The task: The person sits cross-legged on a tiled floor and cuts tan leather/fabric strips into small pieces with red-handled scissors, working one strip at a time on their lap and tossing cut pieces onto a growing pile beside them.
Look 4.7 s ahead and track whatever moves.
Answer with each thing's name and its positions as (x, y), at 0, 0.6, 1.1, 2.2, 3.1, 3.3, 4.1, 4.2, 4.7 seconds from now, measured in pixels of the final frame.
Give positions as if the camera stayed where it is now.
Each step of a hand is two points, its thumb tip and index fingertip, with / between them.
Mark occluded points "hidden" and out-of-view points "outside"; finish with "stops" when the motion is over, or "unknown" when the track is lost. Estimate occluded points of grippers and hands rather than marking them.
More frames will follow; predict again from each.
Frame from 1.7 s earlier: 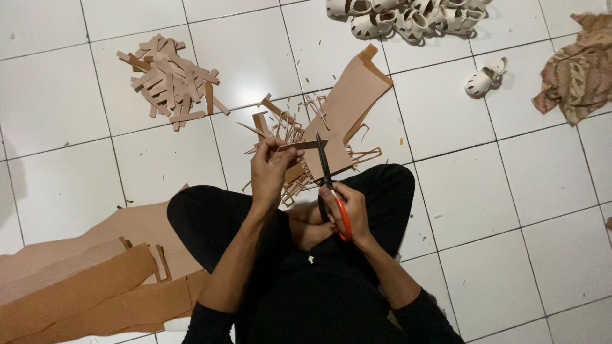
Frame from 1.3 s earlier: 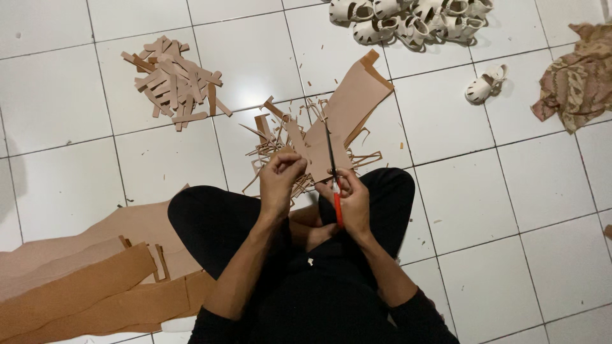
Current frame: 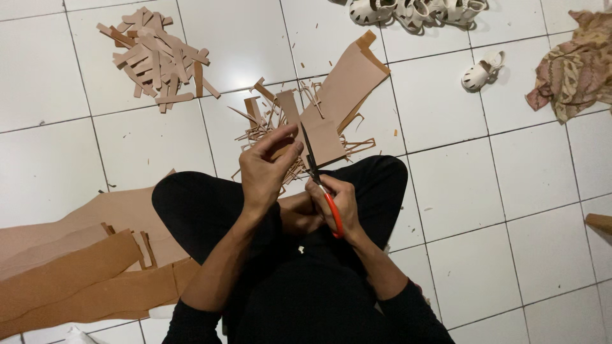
tan leather strip: (292, 118) (307, 143) (312, 155) (316, 176) (286, 172) (285, 162) (279, 154) (279, 152) (280, 133)
left hand: (300, 147)/(294, 128) (307, 152)/(302, 130) (308, 151)/(304, 131) (314, 171)/(315, 149) (290, 156)/(304, 145) (304, 162)/(299, 138) (305, 157)/(294, 134) (305, 157)/(293, 132) (298, 151)/(289, 131)
right hand: (308, 184)/(308, 193) (309, 183)/(306, 183) (311, 185)/(310, 190) (319, 182)/(315, 182) (318, 189)/(315, 193) (311, 184)/(307, 185) (310, 182)/(305, 183) (311, 182)/(306, 185) (310, 184)/(310, 194)

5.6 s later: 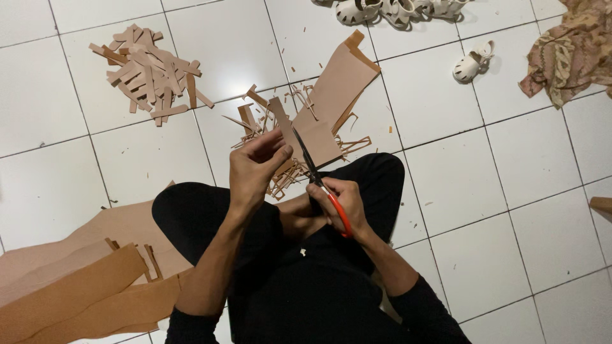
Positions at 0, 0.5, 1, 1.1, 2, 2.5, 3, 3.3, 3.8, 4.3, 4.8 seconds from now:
red-handled scissors: (318, 182) (335, 183) (326, 187) (322, 185) (313, 186) (317, 185) (319, 186) (324, 183) (323, 185) (330, 182) (332, 182)
tan leather strip: (286, 127) (187, 112) hidden hidden hidden hidden hidden hidden hidden hidden hidden
tan leather piece: (272, 152) (272, 152) (266, 150) (265, 150) (296, 120) (297, 125) (299, 130) (304, 142) (308, 151) (320, 173) (319, 188)
left hand: (289, 150)/(280, 129) (223, 106)/(203, 101) (281, 147)/(267, 140) (274, 149)/(260, 140) (287, 146)/(278, 125) (292, 148)/(283, 125) (294, 139)/(285, 115) (302, 148)/(296, 127) (299, 147)/(296, 131) (315, 165)/(313, 145) (316, 174)/(318, 156)
right hand: (312, 186)/(317, 201) (325, 184)/(320, 178) (316, 191)/(313, 184) (313, 190)/(310, 188) (302, 191)/(298, 184) (306, 190)/(303, 186) (310, 191)/(312, 200) (313, 187)/(309, 193) (312, 190)/(308, 190) (320, 183)/(313, 179) (322, 186)/(318, 181)

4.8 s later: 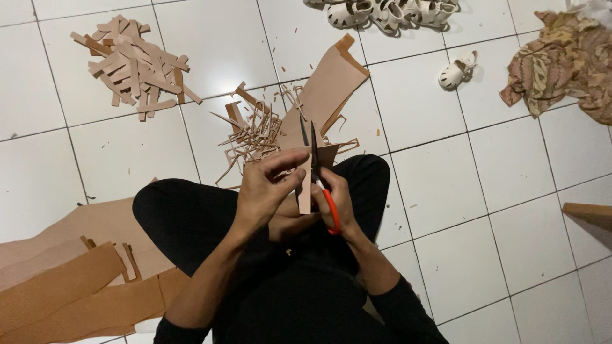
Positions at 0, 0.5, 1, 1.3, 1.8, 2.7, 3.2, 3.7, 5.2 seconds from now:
tan leather piece: (305, 182) (284, 186) (278, 169) (274, 162) (270, 156) (271, 133) (277, 125) (281, 123) (305, 164)
left hand: (303, 172)/(305, 154) (290, 169)/(300, 154) (284, 157)/(288, 136) (295, 154)/(294, 142) (297, 158)/(289, 139) (291, 152)/(279, 139) (290, 156)/(285, 140) (290, 153)/(282, 129) (300, 159)/(297, 136)
right hand: (309, 184)/(304, 180) (306, 188)/(300, 184) (306, 186)/(300, 184) (302, 180)/(295, 174) (305, 182)/(294, 176) (304, 186)/(297, 186) (303, 190)/(298, 194) (304, 191)/(300, 199) (309, 187)/(303, 197)

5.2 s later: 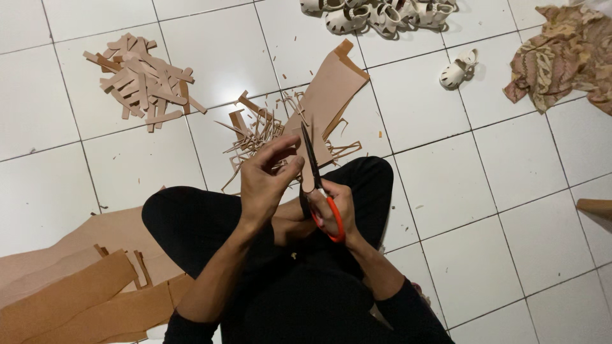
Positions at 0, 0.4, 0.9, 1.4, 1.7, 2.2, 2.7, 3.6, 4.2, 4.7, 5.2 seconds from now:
red-handled scissors: (319, 187) (317, 188) (331, 181) (338, 183) (325, 185) (309, 187) (309, 185) (318, 183) (325, 177) (323, 185) (320, 179)
tan leather piece: (305, 164) (271, 156) (197, 123) (154, 109) (154, 109) hidden hidden hidden hidden hidden hidden
tan leather piece: hidden (292, 164) (292, 164) (297, 160) (291, 133) (281, 122) (289, 126) (302, 146) (288, 146) (270, 157) (270, 126)
left hand: (299, 160)/(295, 137) (268, 164)/(281, 148) (193, 110)/(172, 84) (303, 167)/(307, 145) (291, 137)/(280, 122) (279, 138)/(274, 119) (286, 144)/(280, 124) (298, 154)/(292, 130) (284, 154)/(292, 136) (273, 165)/(284, 148) (268, 144)/(267, 139)
right hand: (309, 187)/(304, 197) (307, 198)/(306, 195) (321, 184)/(321, 193) (331, 184)/(325, 193) (318, 187)/(315, 196) (302, 196)/(298, 190) (301, 192)/(295, 187) (306, 190)/(307, 201) (315, 182)/(311, 187) (315, 196)/(320, 201) (310, 187)/(312, 183)

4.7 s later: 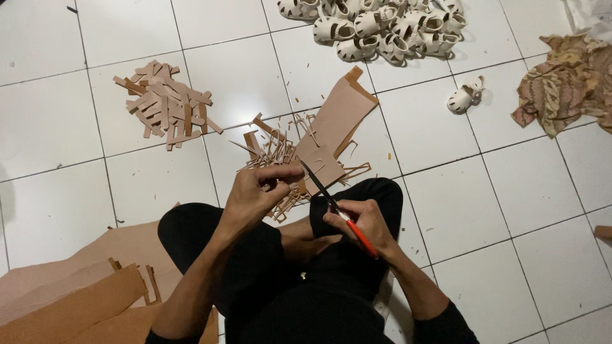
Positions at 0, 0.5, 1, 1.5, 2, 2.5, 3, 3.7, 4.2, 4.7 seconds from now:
red-handled scissors: (335, 205) (332, 200) (321, 200) (319, 204) (321, 205) (329, 204) (329, 203) (333, 207) stops
tan leather piece: (285, 178) (286, 147) (283, 138) (291, 144) (292, 149) (310, 170) (318, 192) (322, 208) (306, 212) (289, 193)
left hand: (286, 185)/(297, 169) (282, 164)/(280, 160) (293, 161)/(288, 147) (299, 170)/(293, 151) (300, 166)/(293, 143) (311, 179)/(307, 158) (309, 181)/(309, 164) (317, 195)/(319, 179) (309, 197)/(316, 181) (295, 189)/(310, 182)
right hand: (326, 217)/(330, 221) (321, 207)/(323, 203) (311, 205)/(311, 206) (310, 210)/(307, 210) (311, 210)/(315, 221) (317, 206)/(315, 215) (315, 206)/(314, 216) (321, 206)/(316, 203) (320, 212)/(317, 213) (321, 217)/(320, 219)

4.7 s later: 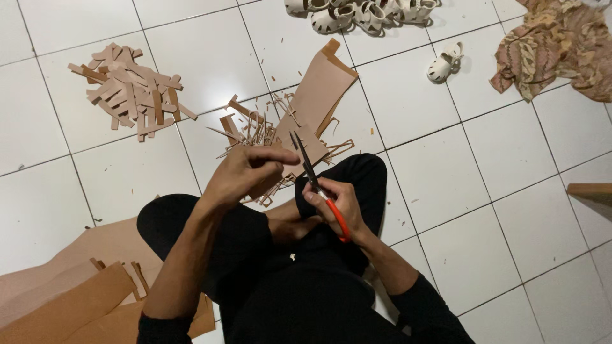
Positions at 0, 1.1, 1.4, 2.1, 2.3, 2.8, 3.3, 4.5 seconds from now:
tan leather piece: (273, 172) (267, 156) (268, 146) (275, 134) (273, 134) (178, 130) (162, 127) (162, 127)
tan leather strip: (283, 161) (283, 161) (283, 161) (283, 161) (283, 161) (283, 161) (276, 153) (282, 121)
left hand: (279, 167)/(293, 159) (291, 163)/(276, 140) (288, 158)/(274, 136) (281, 156)/(272, 133) (279, 156)/(269, 134) (234, 124)/(219, 120) (283, 155)/(273, 150) (292, 144)/(283, 120)
right hand: (307, 193)/(306, 196) (301, 188)/(296, 192) (301, 188)/(299, 196) (302, 192)/(303, 203) (304, 190)/(307, 204) (318, 185)/(316, 195) (314, 192)/(314, 201) (299, 181)/(296, 184)

